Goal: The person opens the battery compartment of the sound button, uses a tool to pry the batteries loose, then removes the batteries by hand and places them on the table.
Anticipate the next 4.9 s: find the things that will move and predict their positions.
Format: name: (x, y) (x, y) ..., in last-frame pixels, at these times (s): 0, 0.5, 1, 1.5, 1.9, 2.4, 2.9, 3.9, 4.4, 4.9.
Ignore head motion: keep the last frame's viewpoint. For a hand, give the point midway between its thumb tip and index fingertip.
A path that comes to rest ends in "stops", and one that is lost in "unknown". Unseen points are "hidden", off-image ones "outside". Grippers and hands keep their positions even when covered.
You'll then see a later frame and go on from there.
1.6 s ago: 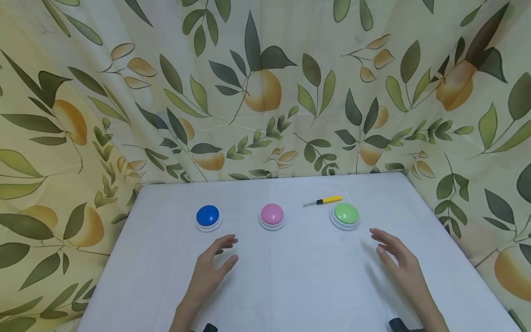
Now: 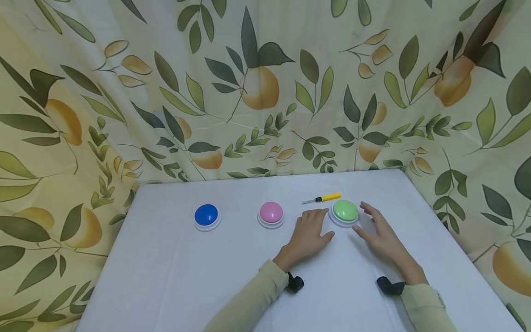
green sound button with white base: (344, 212) (344, 212) (345, 213) (346, 215) (344, 216) (341, 217) (332, 219) (305, 235) (297, 246) (289, 252)
white battery cover: hidden hidden hidden hidden hidden hidden (326, 223) (301, 240) hidden hidden
left hand: (339, 220) (343, 214) (345, 214) (345, 213) (346, 210) (345, 215) (337, 219) (316, 236) (302, 247) (293, 250)
right hand: (365, 213) (360, 210) (356, 213) (357, 216) (355, 215) (353, 213) (346, 211) (321, 227) (306, 236) (298, 242)

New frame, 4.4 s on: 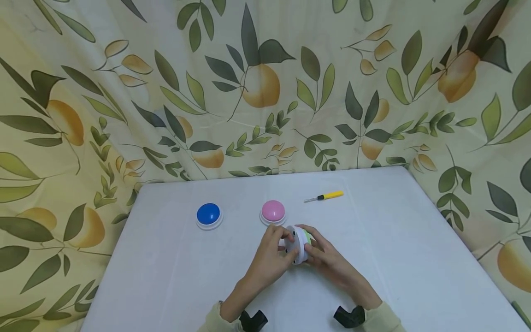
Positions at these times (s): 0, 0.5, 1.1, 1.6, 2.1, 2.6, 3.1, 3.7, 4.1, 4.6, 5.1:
green sound button with white base: (300, 244) (291, 251) (286, 251) (285, 253) (284, 255) (285, 255) (285, 255) (296, 256) (318, 254) (346, 246) (365, 248)
white battery cover: hidden hidden hidden hidden (277, 257) (275, 256) (275, 256) (283, 252) (299, 245) (320, 237) (336, 233)
orange and black battery: hidden hidden hidden hidden hidden hidden hidden hidden (314, 254) (343, 246) (362, 249)
left hand: (304, 246) (295, 249) (289, 254) (288, 257) (285, 256) (282, 255) (281, 251) (290, 247) (306, 240) (325, 232) (341, 231)
right hand: (309, 235) (300, 240) (294, 244) (293, 247) (294, 247) (295, 246) (295, 246) (306, 247) (330, 245) (361, 239) (382, 244)

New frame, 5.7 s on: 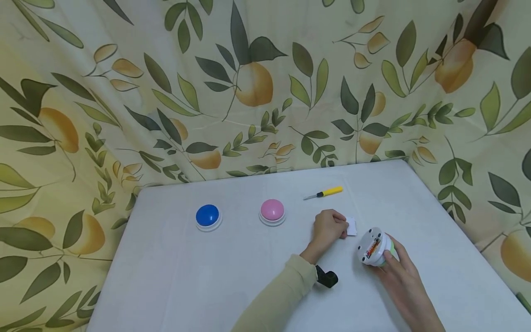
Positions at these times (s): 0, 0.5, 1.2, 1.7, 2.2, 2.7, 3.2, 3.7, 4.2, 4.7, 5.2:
green sound button with white base: (375, 248) (375, 248) (367, 246) (361, 245) (358, 246) (354, 247) (351, 248) (342, 249) (328, 242) (316, 233) (313, 224)
yellow-handled screwdriver: (326, 193) (326, 193) (326, 193) (326, 193) (326, 193) (323, 194) (325, 199) (328, 192) (312, 191) (292, 195) (279, 207)
orange and black battery: (372, 248) (371, 248) (365, 246) (360, 245) (356, 247) (352, 249) (351, 249) (341, 250) (328, 243) (317, 233) (315, 224)
left hand: (356, 223) (361, 221) (359, 223) (350, 212) (351, 193) (349, 197) (346, 200) (342, 190) (327, 189) (302, 192) (283, 204)
right hand: (392, 242) (392, 242) (384, 237) (378, 236) (375, 239) (371, 239) (369, 239) (357, 238) (345, 231) (335, 224) (333, 217)

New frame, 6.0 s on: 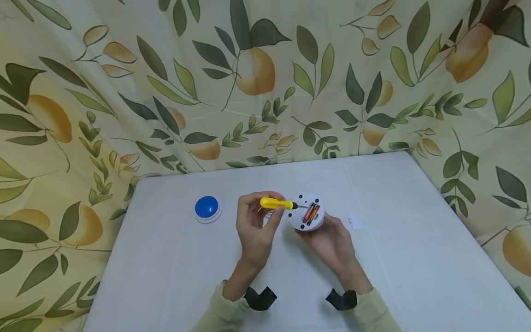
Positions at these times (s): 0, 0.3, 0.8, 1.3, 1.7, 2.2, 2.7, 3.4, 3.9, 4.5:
green sound button with white base: (306, 213) (304, 215) (301, 219) (297, 224) (296, 229) (294, 233) (300, 228) stops
yellow-handled screwdriver: (283, 204) (289, 199) (292, 192) (295, 185) (299, 183) (301, 187) (301, 186) (301, 186) (300, 185) (298, 179)
orange and black battery: (309, 213) (306, 216) (304, 219) (300, 224) (299, 229) (296, 233) (303, 228) (300, 230) (301, 230) (303, 227)
left hand: (284, 201) (292, 195) (297, 186) (305, 175) (309, 172) (312, 174) (311, 175) (313, 173) (310, 171) (304, 166)
right hand: (326, 205) (324, 207) (320, 209) (317, 213) (315, 216) (314, 221) (318, 218) stops

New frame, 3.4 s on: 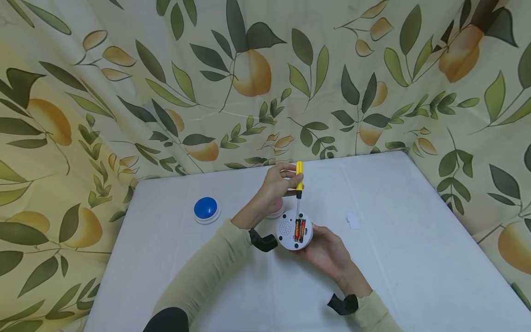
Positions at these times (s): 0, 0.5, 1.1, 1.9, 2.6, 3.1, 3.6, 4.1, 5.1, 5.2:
green sound button with white base: (295, 230) (295, 229) (297, 227) (302, 217) (306, 214) (310, 213) stops
yellow-handled screwdriver: (299, 185) (297, 185) (295, 179) (287, 204) (282, 220) (281, 227) (282, 230) (287, 236) (290, 242) (290, 242)
orange and black battery: (298, 230) (299, 229) (300, 226) (305, 216) (308, 213) (312, 212) (313, 212) (315, 211) stops
left hand: (309, 172) (307, 171) (301, 165) (292, 196) (285, 218) (284, 232) (285, 236) (291, 246) (300, 251) (300, 251)
right hand: (313, 218) (313, 219) (316, 217) (320, 211) (325, 208) (331, 206) stops

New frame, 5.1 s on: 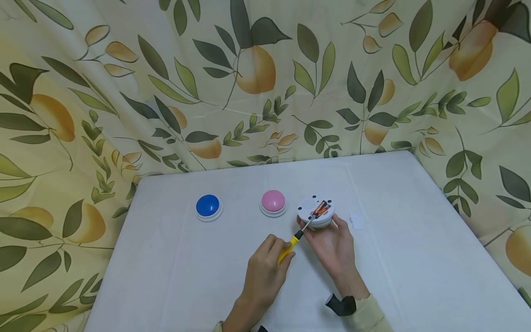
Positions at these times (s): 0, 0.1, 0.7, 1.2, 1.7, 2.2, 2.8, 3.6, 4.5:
green sound button with white base: (316, 211) (316, 211) (320, 212) (324, 212) (325, 213) (321, 215) (314, 216) (305, 220) (304, 222)
yellow-handled screwdriver: (293, 243) (293, 242) (292, 243) (277, 243) (264, 254) (259, 259) (257, 259) (278, 257) (278, 257)
orange and black battery: (319, 208) (319, 208) (323, 209) (327, 209) (328, 211) (324, 213) (317, 215) (308, 219) (304, 225)
left hand: (302, 252) (302, 251) (299, 251) (283, 251) (268, 256) (263, 259) (262, 261) (290, 229) (310, 231)
right hand: (337, 207) (337, 207) (341, 207) (344, 208) (346, 209) (342, 210) (334, 210) (326, 213) (323, 215)

